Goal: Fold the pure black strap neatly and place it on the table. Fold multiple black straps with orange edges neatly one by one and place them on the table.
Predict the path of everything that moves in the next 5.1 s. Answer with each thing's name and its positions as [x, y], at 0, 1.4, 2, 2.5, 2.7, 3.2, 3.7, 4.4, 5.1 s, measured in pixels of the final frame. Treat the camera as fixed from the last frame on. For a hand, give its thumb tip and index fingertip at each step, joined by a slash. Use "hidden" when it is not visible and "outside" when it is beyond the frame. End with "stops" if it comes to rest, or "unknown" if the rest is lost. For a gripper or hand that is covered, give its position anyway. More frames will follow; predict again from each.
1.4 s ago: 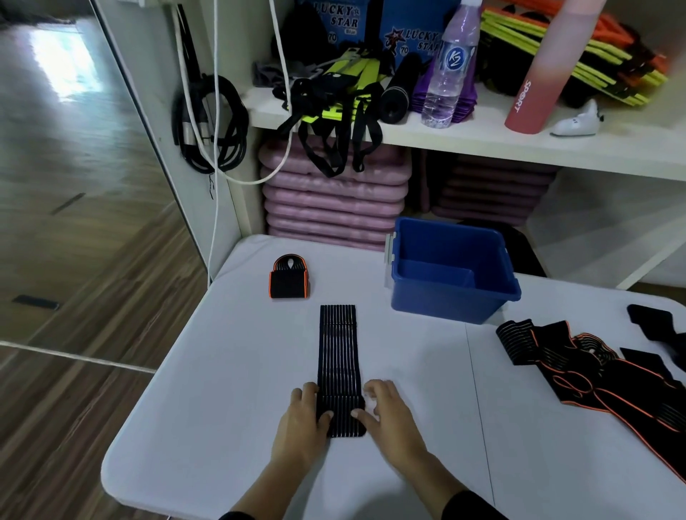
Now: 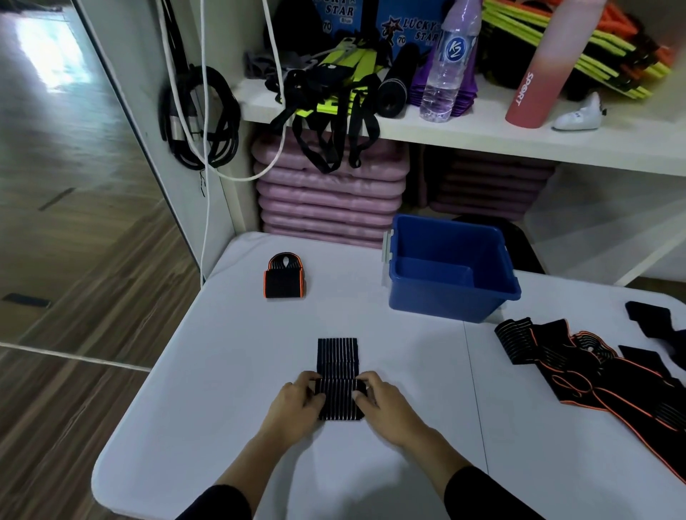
black ribbed strap: [339, 382] [341, 384] [338, 313] [340, 284] stops
black strap with orange edges: [584, 375] [584, 375] [584, 375] [584, 375] [584, 375] [584, 375] [584, 375] [552, 372] [549, 374]
left hand: [319, 395]/[321, 378] [322, 372]/[318, 373] [324, 306]/[321, 304] [330, 290]/[324, 267] [331, 288]/[324, 266] [343, 331]/[347, 325] [479, 396]/[495, 400] [568, 353]/[540, 332] [595, 330]/[607, 316]
right hand: [353, 392]/[354, 381] [346, 383]/[354, 363] [344, 318]/[353, 300] [345, 290]/[351, 270] [345, 291]/[354, 269] [381, 340]/[384, 326] [536, 410]/[529, 402] [637, 383]/[630, 376] [607, 342]/[612, 330]

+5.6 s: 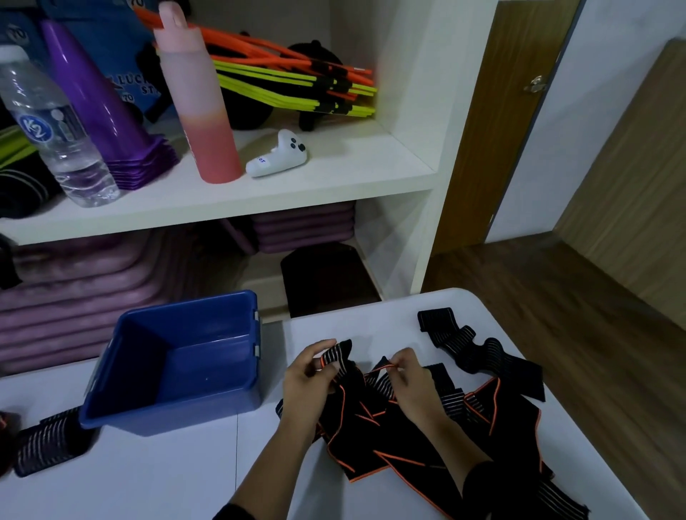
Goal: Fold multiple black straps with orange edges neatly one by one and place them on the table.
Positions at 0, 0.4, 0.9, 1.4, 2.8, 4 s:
black strap with orange edges: [359, 420] [381, 363] [413, 325] [395, 324] [337, 348] [98, 424]
left hand: [335, 368]/[339, 343] [345, 309]/[345, 273] [397, 250]/[431, 199] [393, 234]/[426, 162] [281, 240]/[282, 243] outside
right hand: [391, 366]/[394, 368] [402, 292]/[411, 287] [435, 190]/[443, 184] [413, 263]/[425, 184] [324, 231]/[326, 199] outside

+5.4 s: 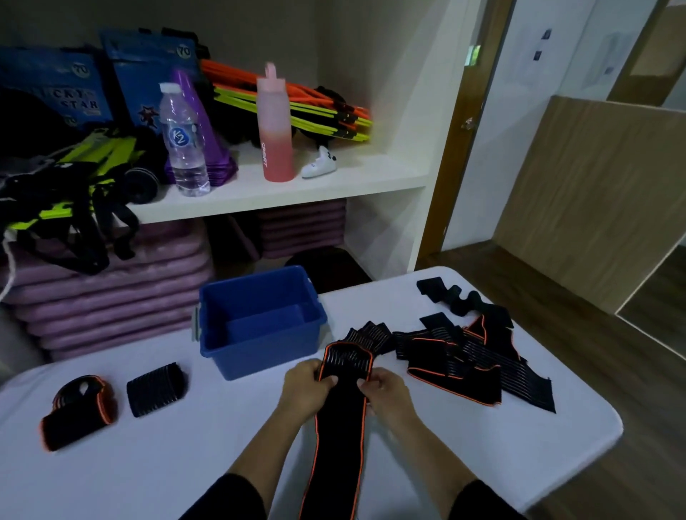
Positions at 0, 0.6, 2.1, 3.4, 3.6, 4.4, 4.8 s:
left hand: [333, 378]/[332, 381] [336, 378]/[334, 376] [328, 382]/[324, 361] outside/[329, 511] outside/[332, 511] outside/[330, 494] [323, 489]/[320, 476]
right hand: [359, 385]/[358, 388] [367, 376]/[366, 370] [364, 383]/[364, 366] outside/[336, 504] outside/[336, 504] outside/[345, 492] [350, 483]/[353, 468]

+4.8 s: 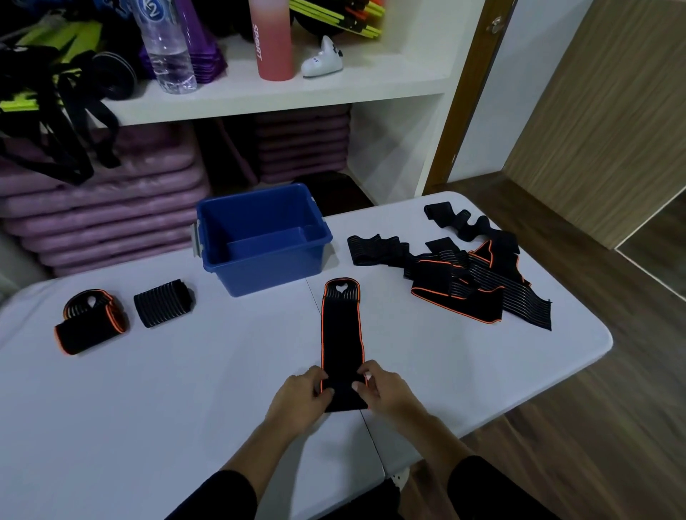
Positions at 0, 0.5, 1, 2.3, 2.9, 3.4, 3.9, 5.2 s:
black strap with orange edges: [343, 345] [343, 341] [339, 341] [317, 336] [145, 354] [98, 369] [93, 368] hidden
black strap with orange edges: [461, 285] [461, 285] [461, 285] [461, 285] [461, 285] [461, 285] [461, 285] [448, 300]
left hand: [330, 388]/[327, 377] [333, 399]/[333, 368] [333, 366]/[335, 352] [310, 350]/[298, 327] [139, 372]/[122, 347] [85, 380]/[73, 368] [104, 389]/[81, 374] [462, 293]/[459, 278]
right hand: [355, 383]/[358, 371] [358, 398]/[350, 369] [355, 363]/[354, 354] [320, 337]/[320, 317] [157, 355]/[152, 328] [118, 373]/[106, 344] [146, 370]/[145, 346] [490, 285]/[484, 273]

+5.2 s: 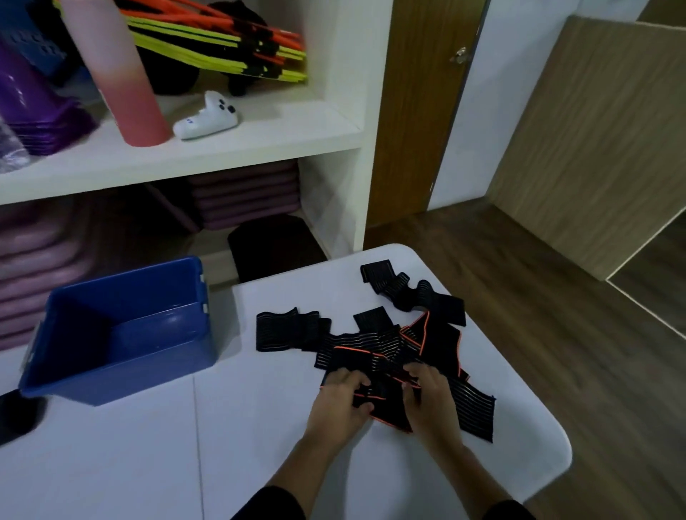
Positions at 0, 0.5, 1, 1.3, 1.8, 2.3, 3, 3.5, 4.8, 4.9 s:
black strap with orange edges: [386, 381] [387, 395] [375, 397] [370, 395] [365, 343] [345, 276] [320, 266] [324, 272] [300, 313] [301, 337]
left hand: [370, 404]/[369, 380] [386, 386]/[383, 384] [339, 348]/[340, 319] [323, 334]/[326, 308] [319, 270]/[337, 240] [331, 209]/[354, 175] [296, 168]/[296, 145] [313, 162]/[294, 147] [236, 304]/[238, 306] [221, 335]/[222, 336]
right hand: [409, 389]/[404, 371] [439, 378]/[434, 363] [406, 338]/[406, 322] [407, 333]/[403, 316] [430, 251]/[419, 232] [397, 156]/[400, 144] [321, 152]/[304, 117] [330, 143]/[330, 141] [284, 294]/[274, 267] [275, 323]/[273, 295]

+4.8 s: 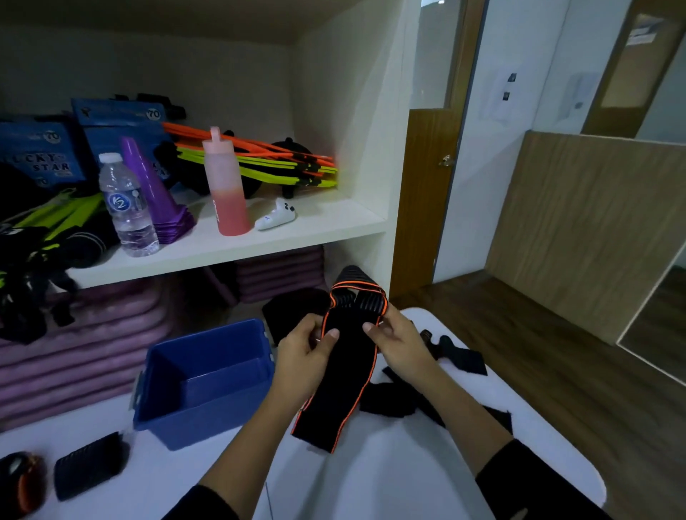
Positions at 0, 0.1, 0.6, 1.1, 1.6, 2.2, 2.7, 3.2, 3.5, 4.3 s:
black strap with orange edges: [343, 365] [340, 393] [316, 464] [315, 437] [314, 448] [311, 447] [313, 467] [313, 479] [315, 481] [320, 485]
left hand: [334, 329]/[336, 330] [327, 349]/[327, 350] [314, 410]/[311, 414] [301, 390]/[303, 390] [299, 433]/[302, 412] [290, 506]/[306, 491] outside outside outside outside
right hand: [363, 323]/[357, 305] [359, 343]/[355, 325] [350, 418]/[341, 402] [335, 392]/[334, 372] [331, 438]/[333, 408] [351, 508]/[322, 496] outside outside outside outside

